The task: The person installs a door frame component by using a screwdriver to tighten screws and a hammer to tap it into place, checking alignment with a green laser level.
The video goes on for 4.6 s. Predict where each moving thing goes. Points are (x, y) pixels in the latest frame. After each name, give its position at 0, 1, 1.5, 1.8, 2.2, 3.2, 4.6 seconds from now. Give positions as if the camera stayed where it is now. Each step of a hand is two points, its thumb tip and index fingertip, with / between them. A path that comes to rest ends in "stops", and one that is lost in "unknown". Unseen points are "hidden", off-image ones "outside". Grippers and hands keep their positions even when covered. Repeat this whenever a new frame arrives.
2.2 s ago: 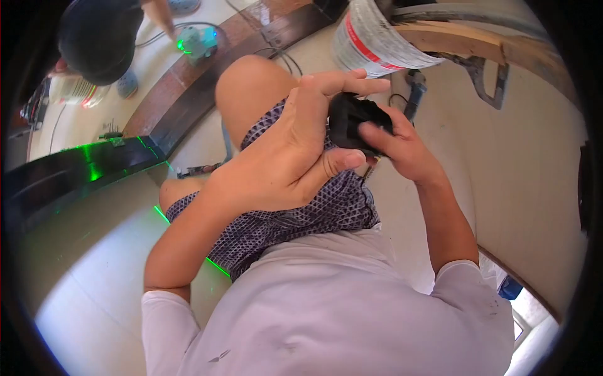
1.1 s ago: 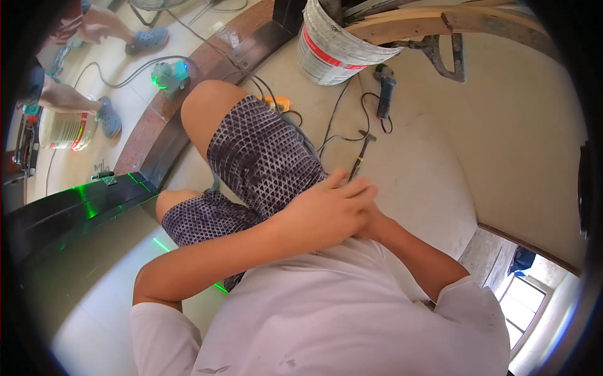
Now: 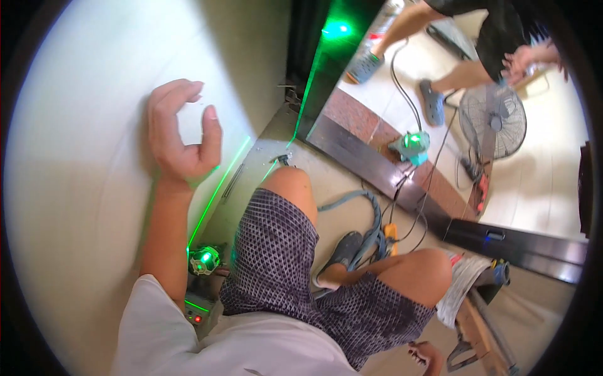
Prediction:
hammer with black and yellow handle: hidden (287, 85) (288, 75) (290, 80) (296, 83) (260, 98) (310, 35)
left hand: (202, 105)/(196, 83) (223, 96)/(230, 84) (223, 104)/(230, 92) (227, 101)/(232, 90) (223, 99)/(229, 85) (272, 70)/(272, 73) (364, 63)/(331, 50)
right hand: (410, 349)/(408, 355) (288, 91)/(284, 108) (289, 85)/(289, 101) (291, 90)/(291, 106) (296, 90)/(294, 108) (264, 99)/(267, 101) (325, 35)/(329, 26)

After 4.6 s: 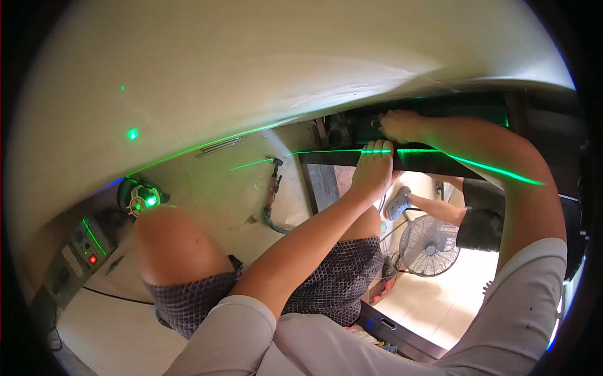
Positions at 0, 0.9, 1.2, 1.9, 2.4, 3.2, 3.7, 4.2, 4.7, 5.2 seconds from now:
welding electrode holder with blue cable: (274, 183) (274, 183) (274, 183) (274, 183) (282, 186) (306, 156) (315, 157) (312, 152) (306, 158) (303, 150)
left hand: (399, 168)/(389, 147) (400, 171)/(388, 152) (401, 172)/(389, 152) (333, 169)/(322, 161) (280, 204)/(273, 196) (330, 156)/(317, 157) (333, 157)/(319, 158) (328, 152)/(315, 155) (307, 154)/(300, 159) (312, 147)/(311, 152)

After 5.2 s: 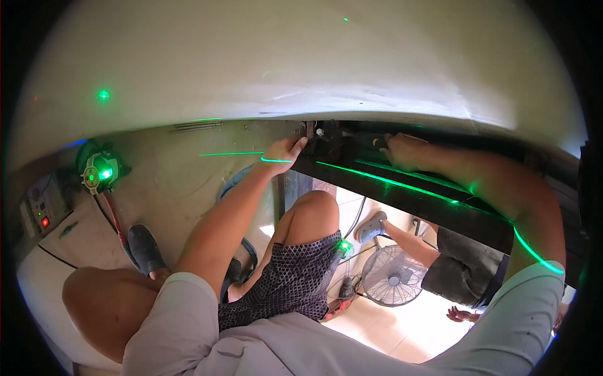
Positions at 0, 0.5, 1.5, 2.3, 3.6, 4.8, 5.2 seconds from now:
left hand: (306, 141)/(302, 145) (313, 149)/(310, 143) (313, 151)/(311, 141) (312, 151)/(311, 141) (313, 152)/(316, 140) (310, 153)/(312, 141) (311, 153)/(311, 142)
right hand: (384, 150)/(392, 144) (382, 151)/(391, 145) (378, 149)/(388, 144) (378, 150)/(389, 146) (379, 151)/(385, 147) (376, 151)/(381, 150) (377, 148)/(388, 149)

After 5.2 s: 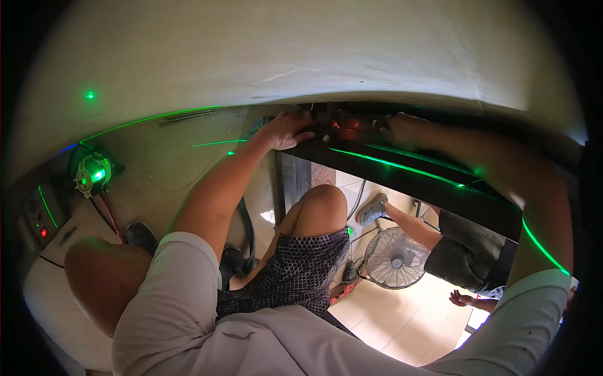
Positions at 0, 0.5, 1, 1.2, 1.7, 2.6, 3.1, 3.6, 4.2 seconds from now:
hammer with black and yellow handle: (376, 123) (373, 122) (376, 122) (371, 120) (375, 123) (375, 115) (383, 116) (373, 122) (345, 125)
welding electrode holder with blue cable: (303, 132) (302, 131) (304, 130) (295, 129) (298, 134) (278, 146) (273, 159) (268, 167) (304, 153)
left hand: (310, 135)/(310, 124) (311, 134)/(310, 121) (312, 134)/(307, 121) (307, 137)/(304, 118) (305, 138)/(300, 124) (284, 151)/(270, 144) (272, 167)/(264, 158) (260, 170)/(258, 164) (281, 130)/(276, 130)
right hand: (381, 129)/(392, 130) (380, 129)/(392, 129) (381, 132)/(378, 126) (383, 134)/(383, 131) (382, 130)/(391, 131) (379, 121)/(393, 122) (388, 122)/(397, 119) (382, 136)/(388, 134) (334, 131)/(321, 135)

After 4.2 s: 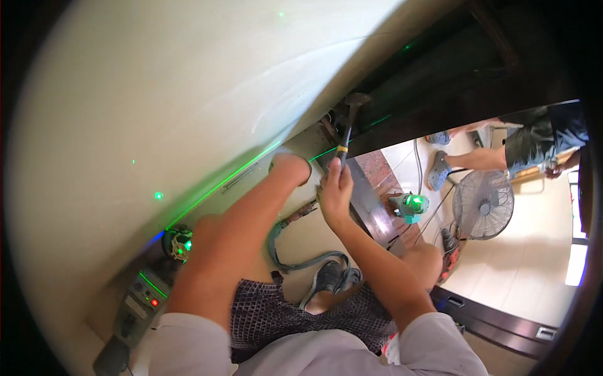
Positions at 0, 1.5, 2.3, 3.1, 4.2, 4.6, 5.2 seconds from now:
hammer with black and yellow handle: (344, 145) (331, 142) (329, 150) (332, 139) (329, 145) (339, 140) (330, 170)
left hand: (294, 182)/(290, 182) (258, 221)/(263, 192) (257, 215)/(264, 186) (263, 214)/(269, 184) (272, 214)/(275, 182) (270, 216)/(275, 184) (264, 215)/(270, 189)
right hand: (335, 161)/(327, 171) (325, 151)/(318, 161) (318, 161)/(308, 170) (326, 147)/(315, 161) (325, 149)/(317, 162) (333, 144)/(322, 157) (328, 181)/(317, 194)

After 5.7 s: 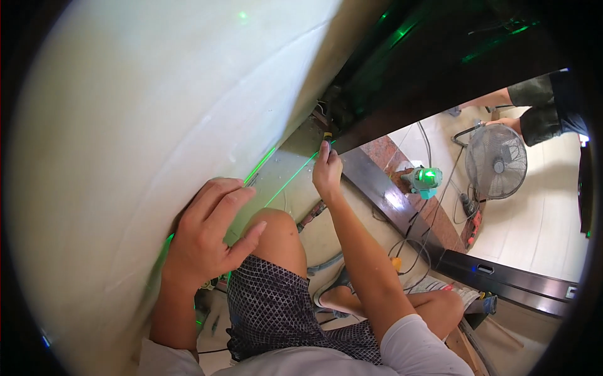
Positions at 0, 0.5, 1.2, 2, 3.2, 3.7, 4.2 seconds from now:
hammer with black and yellow handle: (328, 133) (335, 126) (342, 197) (362, 227) (359, 222) (387, 192) (370, 94)
left hand: (257, 223)/(251, 194) (254, 223)/(249, 193) (267, 201)/(266, 181) (321, 99)/(321, 112) (282, 213)/(271, 201) (179, 265)/(169, 265) (238, 222)/(225, 210)
right hand: (325, 141)/(321, 156) (327, 138)/(321, 153) (347, 208)/(353, 221) (363, 235)/(375, 238) (366, 228)/(379, 225) (392, 203)/(401, 190) (385, 89)/(387, 83)

